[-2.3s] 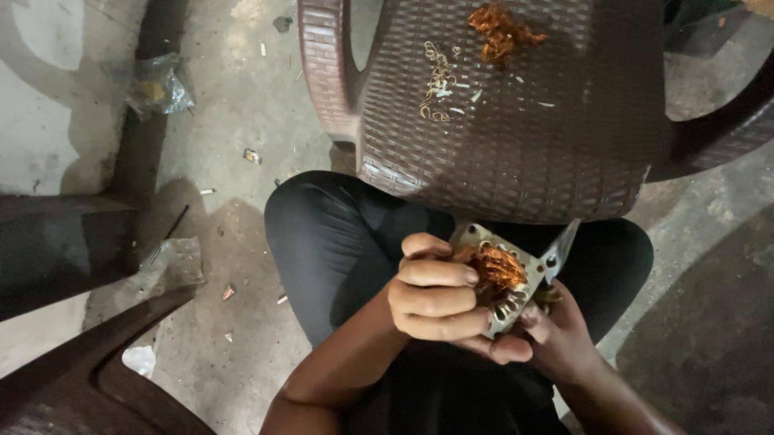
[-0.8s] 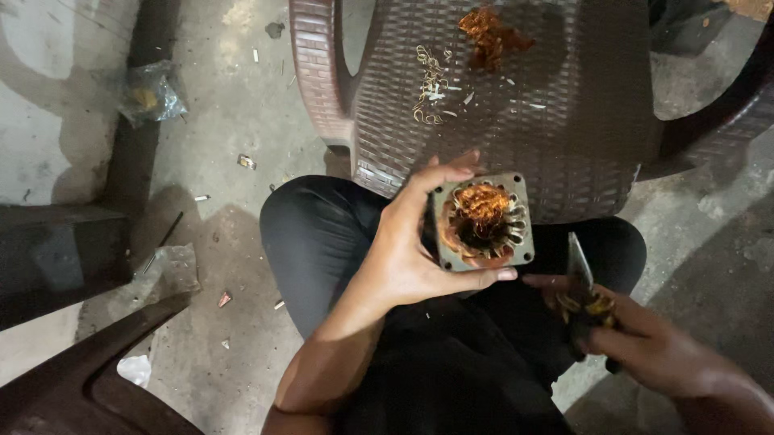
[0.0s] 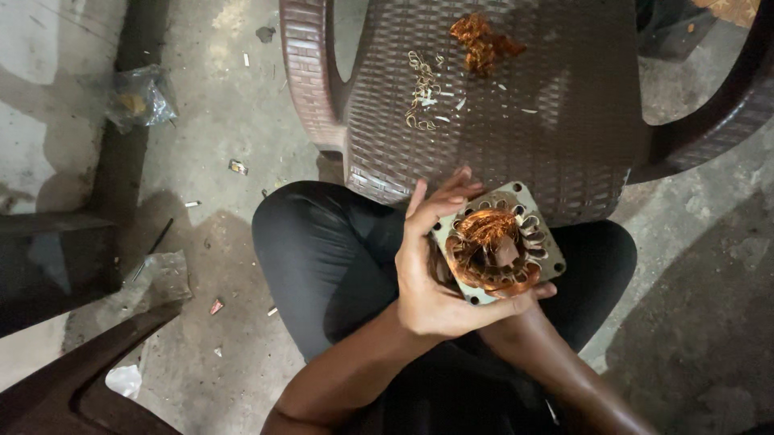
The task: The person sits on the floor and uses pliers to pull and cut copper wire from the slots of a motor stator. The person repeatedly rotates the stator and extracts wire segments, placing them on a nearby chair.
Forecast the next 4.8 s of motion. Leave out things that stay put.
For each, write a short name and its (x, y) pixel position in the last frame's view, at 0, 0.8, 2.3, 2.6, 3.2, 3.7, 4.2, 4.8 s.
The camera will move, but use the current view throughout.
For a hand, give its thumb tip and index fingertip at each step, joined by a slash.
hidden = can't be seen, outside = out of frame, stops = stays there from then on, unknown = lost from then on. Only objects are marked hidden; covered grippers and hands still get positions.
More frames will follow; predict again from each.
square motor stator with copper windings: (497, 245) (496, 232) (482, 293) (499, 310) (488, 301) (475, 261) (468, 274) (479, 270)
long-nose pliers with yellow-black handles: hidden hidden (614, 310) (622, 280) (594, 290) (568, 293) (552, 315) (538, 320)
left hand: (532, 300)/(456, 209) (529, 284)/(458, 194) (503, 350)/(499, 274) (510, 368)/(527, 283) (485, 370)/(501, 238) (396, 241)/(468, 176) (428, 219)/(478, 236) (447, 228)/(484, 245)
right hand: (477, 311)/(459, 276) (482, 289)/(468, 262) (593, 327)/(570, 265) (633, 282)/(640, 240) (598, 318)/(591, 273) (578, 326)/(573, 302) (562, 342)/(551, 318) (529, 359)/(516, 322)

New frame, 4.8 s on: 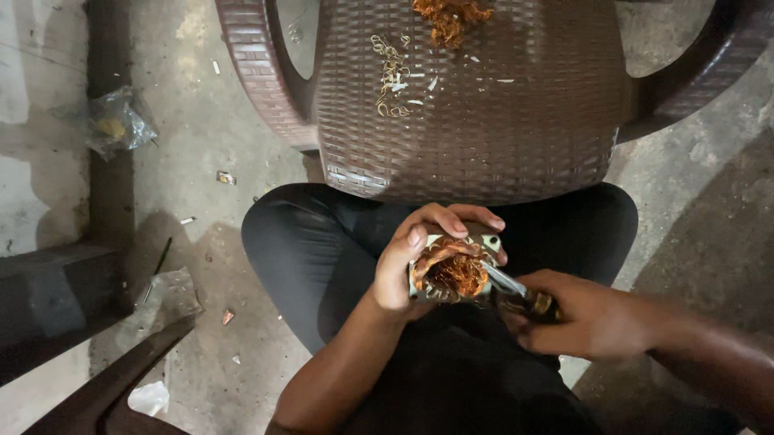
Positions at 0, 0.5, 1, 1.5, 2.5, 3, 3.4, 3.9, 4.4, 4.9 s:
square motor stator with copper windings: (453, 267) (450, 268) (437, 272) (441, 266) (448, 265) (454, 273) (449, 272) (444, 268) (431, 250) (412, 241)
long-nose pliers with yellow-black handles: (532, 301) (524, 294) (516, 284) (514, 283) (535, 286) (547, 288) (534, 286) (527, 272) (540, 263) (466, 389)
left hand: (416, 228)/(457, 240) (407, 244)/(447, 243) (399, 266)/(436, 249) (417, 272)/(443, 249) (402, 283)/(442, 246) (399, 271)/(448, 258) (399, 266)/(440, 259) (408, 269)/(440, 247) (357, 236)/(419, 220) (330, 242)/(386, 212)
right hand: (525, 343)/(512, 304) (521, 324)/(533, 303) (515, 312)/(535, 276) (516, 314)/(537, 280) (548, 321)/(524, 265) (548, 331)/(527, 285) (536, 329)/(546, 300) (548, 276)/(572, 270) (543, 301)/(530, 257) outside/(413, 318)

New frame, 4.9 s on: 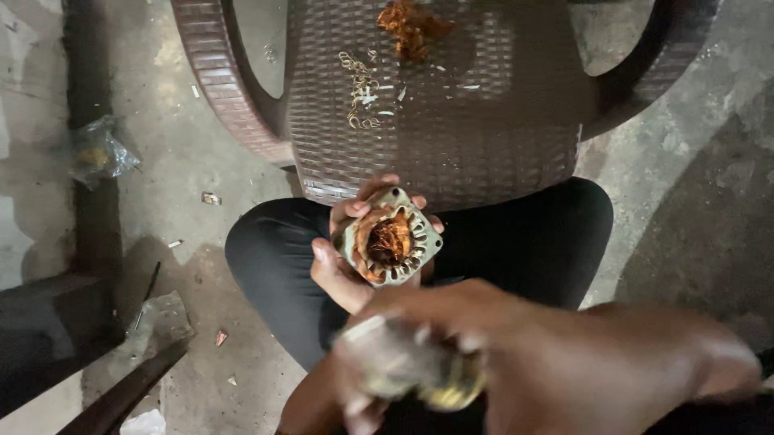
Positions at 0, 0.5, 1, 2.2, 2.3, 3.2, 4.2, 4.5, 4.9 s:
square motor stator with copper windings: (388, 239) (393, 232) (394, 230) (436, 244) (445, 248) (429, 233) (458, 247) (465, 246) (465, 245)
long-nose pliers with yellow-black handles: (429, 369) (416, 433) hidden (513, 226) (525, 228) (515, 271) (510, 302) stops
left hand: (309, 244)/(361, 212) (314, 238)/(368, 205) (315, 237)/(369, 201) (354, 276)/(390, 202) (365, 281)/(405, 191) (460, 280)/(407, 193) (474, 285)/(441, 215) (481, 279)/(454, 222) (483, 280)/(456, 221)
right hand: outside/(380, 307) outside/(372, 333) outside/(379, 361) (482, 239)/(472, 226) (495, 239)/(483, 225) (504, 292)/(489, 266) (516, 332)/(514, 304) (510, 331)/(518, 296) (500, 327)/(507, 280)

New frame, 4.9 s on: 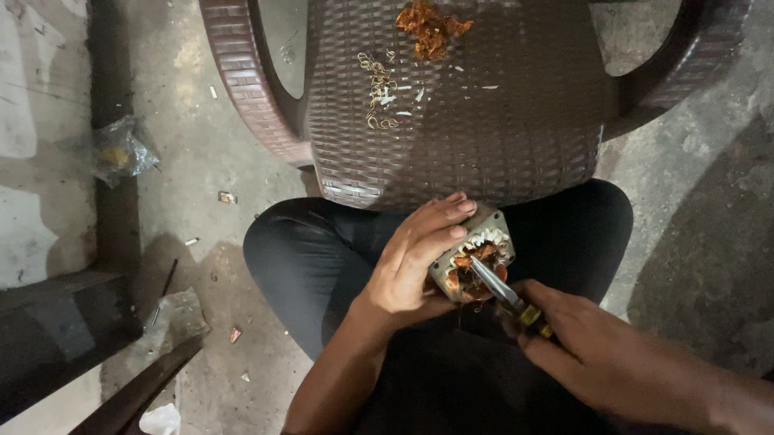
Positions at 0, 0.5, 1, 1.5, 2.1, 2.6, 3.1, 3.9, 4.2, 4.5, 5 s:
square motor stator with copper windings: (472, 255) (471, 266) (474, 302) (467, 308) (480, 263) (443, 263) (447, 270) (445, 264) (437, 269) (438, 266) (446, 281)
long-nose pliers with yellow-black handles: (520, 309) (541, 316) (562, 310) (553, 296) (554, 280) (522, 289) (531, 279) (527, 276) (513, 285) (518, 304) (488, 340)
left hand: (490, 289)/(462, 232) (472, 307)/(474, 246) (467, 349)/(486, 264) (457, 368)/(483, 267) (495, 322)/(473, 218) (370, 266)/(439, 212) (405, 247)/(461, 212) (404, 256)/(448, 210) (395, 279)/(430, 218) (395, 277)/(436, 222) (400, 311)/(429, 242)
right hand: (507, 338)/(515, 289) (516, 343)/(531, 315) (554, 340)/(569, 333) (558, 299)/(570, 275) (552, 325)/(564, 318) (520, 334)/(537, 302) (529, 313)/(547, 271) (539, 308)/(552, 272) (515, 323)/(530, 275) (530, 347)/(526, 318) (502, 386)/(485, 375)

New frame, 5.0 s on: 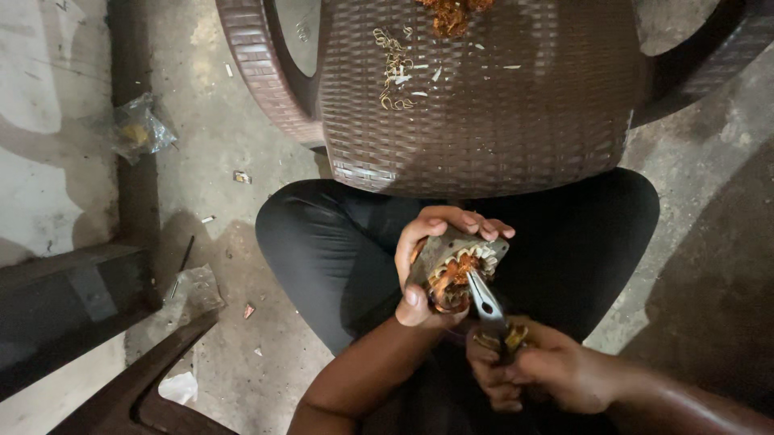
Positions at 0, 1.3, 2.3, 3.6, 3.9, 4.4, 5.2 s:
square motor stator with copper windings: (457, 268) (439, 236) (460, 274) (483, 294) (486, 276) (467, 281) (467, 280)
long-nose pliers with yellow-black handles: (498, 329) (521, 293) (534, 280) hidden hidden (529, 299) (524, 289)
left hand: (409, 297)/(441, 227) (351, 276)/(407, 201) (478, 338)/(449, 223) (486, 345)/(480, 238) (494, 334)/(480, 231) (480, 346)/(458, 229) (485, 343)/(457, 231)
right hand: (511, 376)/(494, 364) (508, 323)/(480, 288) (520, 306)/(496, 271) (503, 321)/(496, 279) (523, 305)/(523, 261) (505, 316)/(489, 260) (502, 303)/(492, 276)

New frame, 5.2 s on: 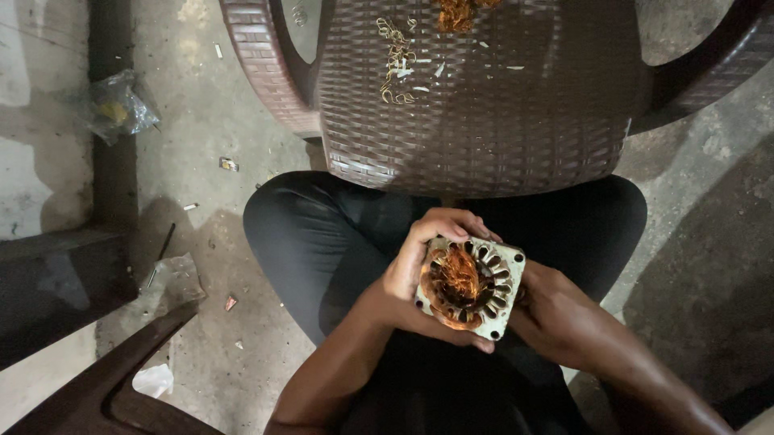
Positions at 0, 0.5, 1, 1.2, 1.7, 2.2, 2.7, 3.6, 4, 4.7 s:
square motor stator with copper windings: (469, 285) (470, 294) (475, 293) (475, 288) (480, 257) (476, 299) (471, 318) (473, 325) (467, 310) (418, 266)
left hand: (483, 348)/(462, 235) (471, 351)/(473, 243) (470, 353)/(483, 245) (468, 354)/(478, 223) (484, 352)/(449, 205) (488, 368)/(469, 225) (490, 388)/(480, 264) (482, 403)/(482, 280) (477, 392)/(477, 268) (443, 320)/(417, 277)
right hand: (497, 307)/(488, 279) (496, 322)/(489, 276) (489, 338)/(462, 303) (484, 348)/(458, 305) (473, 324)/(455, 275) (479, 352)/(458, 309) (458, 354)/(449, 320) (474, 311)/(466, 276) (475, 290)/(474, 263) (410, 306)/(411, 262)

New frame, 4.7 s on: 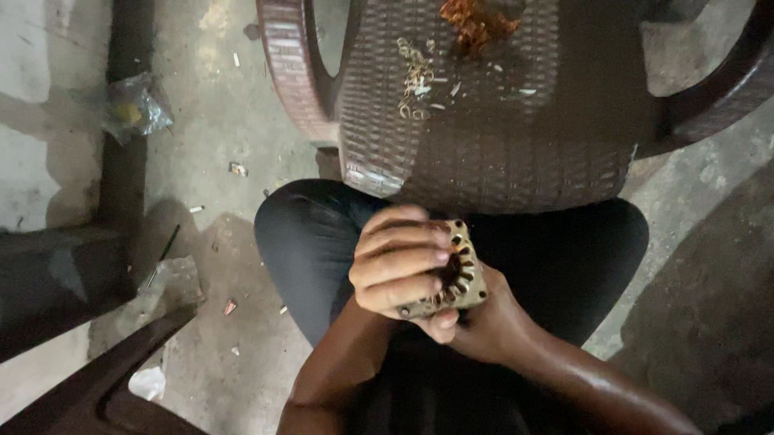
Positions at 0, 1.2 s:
square motor stator with copper windings: (440, 271) (446, 325)
left hand: (463, 324)/(439, 282) (409, 431)/(428, 326)
right hand: (423, 313)/(427, 270) (446, 319)/(450, 297)

